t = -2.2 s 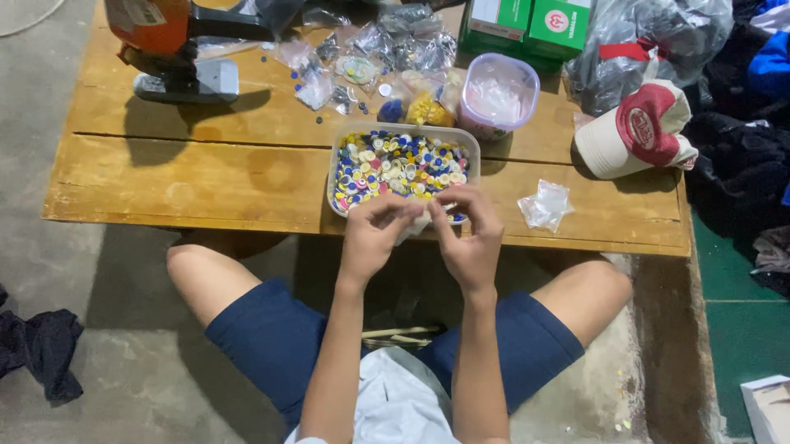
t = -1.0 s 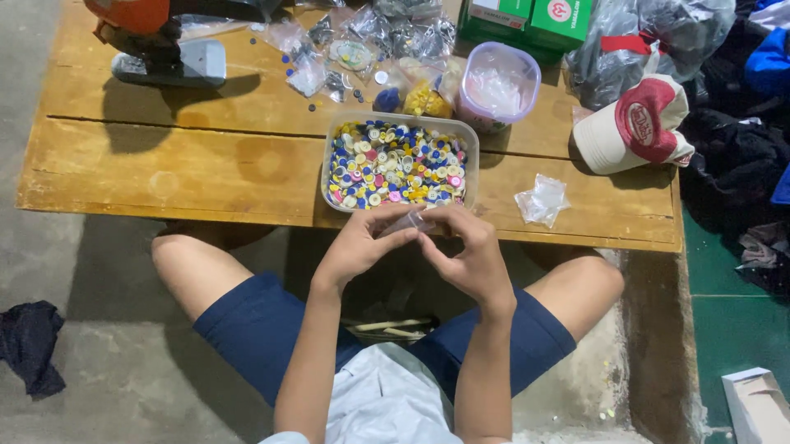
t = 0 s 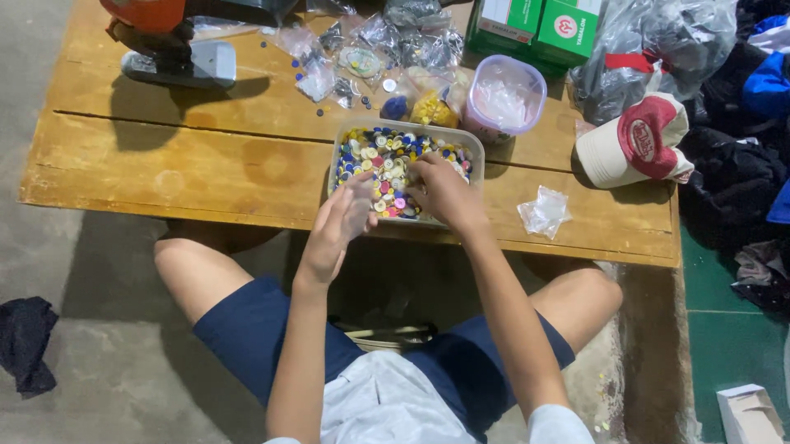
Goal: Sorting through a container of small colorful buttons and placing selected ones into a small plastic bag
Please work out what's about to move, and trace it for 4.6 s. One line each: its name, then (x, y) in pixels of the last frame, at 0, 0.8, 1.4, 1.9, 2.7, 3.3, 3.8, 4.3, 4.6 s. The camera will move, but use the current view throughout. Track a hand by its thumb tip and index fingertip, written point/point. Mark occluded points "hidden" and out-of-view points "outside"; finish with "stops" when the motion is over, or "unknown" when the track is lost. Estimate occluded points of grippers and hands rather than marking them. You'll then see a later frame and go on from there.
small clear plastic bag: (358, 207) (360, 211) (373, 204) (376, 202) (399, 222) (373, 210) (360, 210) (363, 212) (367, 213)
small white button: hidden hidden (405, 190) (402, 194) (418, 217) (368, 229) stops
left hand: (349, 190)/(370, 173) (352, 187)/(370, 169) (400, 203)/(386, 169) (400, 202)/(390, 170) (424, 236)/(419, 194) (356, 186)/(384, 174) (341, 182)/(370, 172) (347, 185)/(374, 175) (353, 187)/(378, 177)
right hand: (412, 195)/(410, 171) (399, 192)/(398, 176) (406, 194)/(404, 181) (409, 200)/(405, 188) (424, 225)/(422, 215) (428, 209)/(422, 201) (408, 213)/(407, 207) (412, 191)/(412, 185) (412, 193)/(409, 184)

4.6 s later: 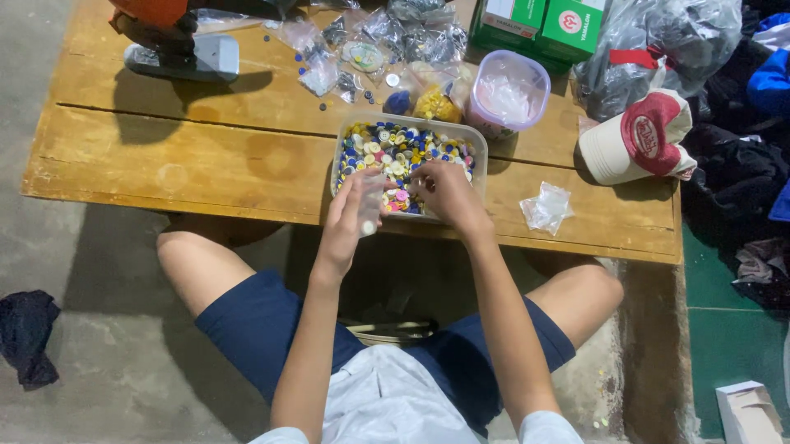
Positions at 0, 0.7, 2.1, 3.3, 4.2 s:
small clear plastic bag: (370, 207) (379, 209) (353, 201) (364, 205) (379, 208)
left hand: (356, 181)/(382, 171) (365, 184)/(390, 170) (326, 171)/(361, 161) (346, 177)/(379, 169) (367, 183)/(392, 174)
right hand: (415, 188)/(411, 179) (413, 193)/(412, 184) (400, 199)/(399, 186) (437, 194)/(441, 189) (427, 205)/(427, 193)

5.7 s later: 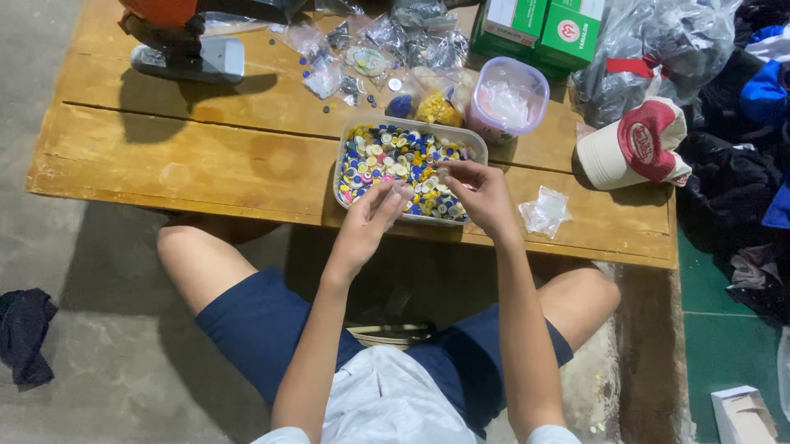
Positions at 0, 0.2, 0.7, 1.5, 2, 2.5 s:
small off-white button: (443, 171) (444, 170) (442, 170) (411, 191) hidden hidden
left hand: (400, 195)/(405, 180) (401, 195)/(406, 180) (402, 194)/(406, 181) (409, 206)/(410, 183) (367, 178)/(389, 184) (389, 188)/(395, 190)
right hand: (441, 179)/(439, 159) (443, 175)/(442, 160) (444, 174)/(440, 163) (417, 199)/(410, 190) (438, 203)/(438, 203) (418, 202)/(418, 196)

